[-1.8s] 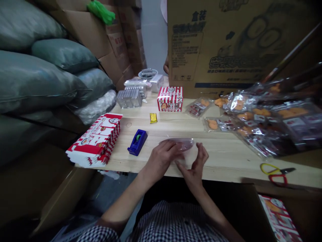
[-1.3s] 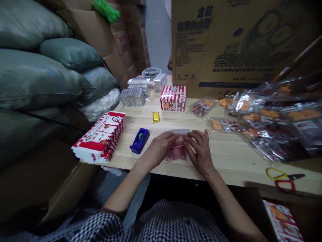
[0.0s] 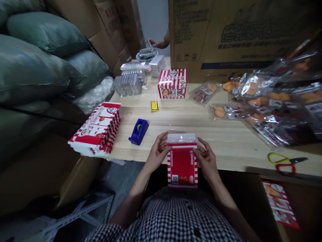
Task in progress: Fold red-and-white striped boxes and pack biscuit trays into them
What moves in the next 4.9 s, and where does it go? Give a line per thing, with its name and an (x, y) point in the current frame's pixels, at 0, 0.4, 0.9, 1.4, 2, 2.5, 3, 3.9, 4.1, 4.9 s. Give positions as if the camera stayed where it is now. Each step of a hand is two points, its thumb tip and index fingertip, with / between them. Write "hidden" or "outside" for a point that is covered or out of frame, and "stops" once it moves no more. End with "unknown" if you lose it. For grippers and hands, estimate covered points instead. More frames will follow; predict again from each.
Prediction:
red-and-white striped box: (182, 165) (181, 179) (182, 181) (182, 180) (179, 179) (179, 178) (181, 179) (178, 170) (178, 187) (177, 184)
clear-wrapped biscuit tray: (182, 140) (180, 159) (181, 163) (182, 163) (179, 161) (178, 161) (181, 160) hidden hidden hidden
left hand: (170, 147)/(167, 134) (170, 163)/(173, 159) (173, 162)/(171, 162) (170, 161)/(175, 160) (172, 161)/(170, 157) (170, 160)/(170, 157) (171, 160)/(172, 155) (171, 146)/(175, 140) (172, 153)/(174, 148) (169, 156)/(172, 154)
right hand: (193, 151)/(197, 140) (190, 162)/(186, 157) (191, 163)/(190, 166) (193, 164)/(189, 158) (192, 160)/(184, 156) (188, 160)/(185, 155) (191, 160)/(190, 156) (189, 148)/(188, 142) (188, 155)/(187, 150) (184, 157)/(181, 153)

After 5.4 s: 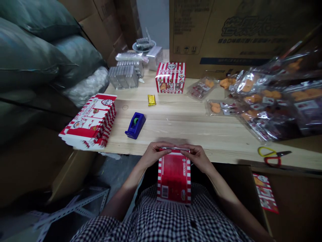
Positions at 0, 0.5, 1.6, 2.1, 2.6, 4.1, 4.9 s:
left hand: (171, 152)/(174, 147) (169, 149)/(174, 148) (172, 151)/(172, 150) (168, 151)/(169, 149) (170, 151)/(170, 150) (158, 162)/(163, 150) (158, 156)/(163, 154)

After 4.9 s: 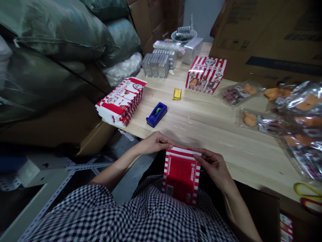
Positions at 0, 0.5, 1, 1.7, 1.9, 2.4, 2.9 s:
red-and-white striped box: (182, 175) (182, 176) (182, 175) (192, 153) (195, 150) (203, 140) (198, 141)
left hand: (174, 149)/(178, 149) (171, 155)/(179, 149) (172, 152)/(177, 148) (181, 143)/(185, 137) (171, 130)/(168, 115) (154, 115)/(151, 119) (148, 123)/(147, 126)
right hand: (195, 157)/(191, 148) (195, 157)/(191, 147) (196, 158)/(193, 149) (206, 152)/(202, 145) (214, 152)/(212, 146) (218, 148)/(220, 141) (207, 150)/(207, 144)

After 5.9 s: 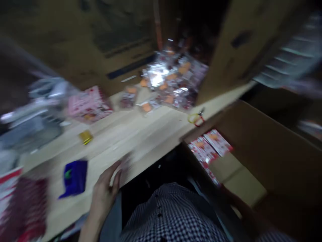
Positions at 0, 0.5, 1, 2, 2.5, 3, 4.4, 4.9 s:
red-and-white striped box: hidden outside outside (115, 179) (121, 201) (129, 215) (133, 218) (129, 224)
left hand: (121, 174)/(120, 164) (2, 231)/outside outside (105, 184)/(113, 175) (100, 195)/(101, 181) (108, 204)/(105, 193) (110, 205)/(113, 187) (110, 203)/(115, 192)

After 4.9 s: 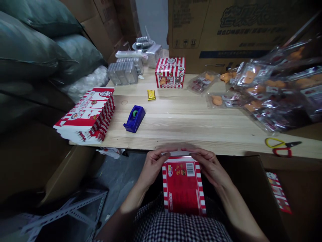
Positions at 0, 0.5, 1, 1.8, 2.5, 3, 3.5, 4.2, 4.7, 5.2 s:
left hand: (170, 154)/(174, 149) (173, 159)/(178, 157) (174, 154)/(178, 151) (181, 156)/(182, 158) (171, 166)/(175, 155) (167, 164)/(172, 154) (169, 166)/(173, 153) (167, 158)/(173, 156) (167, 169)/(172, 158) (165, 170)/(169, 160)
right hand: (192, 155)/(189, 151) (195, 160)/(190, 159) (190, 153)/(184, 150) (191, 157)/(183, 154) (198, 166)/(190, 159) (195, 164)/(190, 159) (195, 163)/(190, 159) (191, 165)/(185, 158) (195, 163)/(187, 159) (195, 171)/(189, 164)

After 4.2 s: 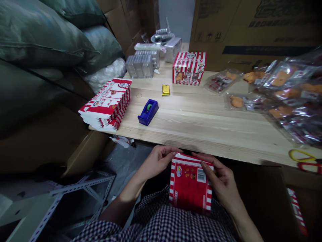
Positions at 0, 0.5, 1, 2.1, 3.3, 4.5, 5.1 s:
red-and-white striped box: (191, 184) (194, 185) (194, 186) (193, 187) (188, 181) (189, 169) (185, 162)
left hand: (180, 154)/(185, 152) (179, 164)/(184, 154) (176, 165)/(180, 156) (181, 168)/(184, 157) (175, 154)/(180, 152) (147, 120)/(143, 118) (141, 119)/(139, 123)
right hand: (203, 164)/(197, 156) (209, 163)/(200, 157) (209, 170)/(203, 163) (201, 165)/(195, 160) (202, 158)/(198, 152) (204, 159)/(205, 151) (202, 159)/(204, 152)

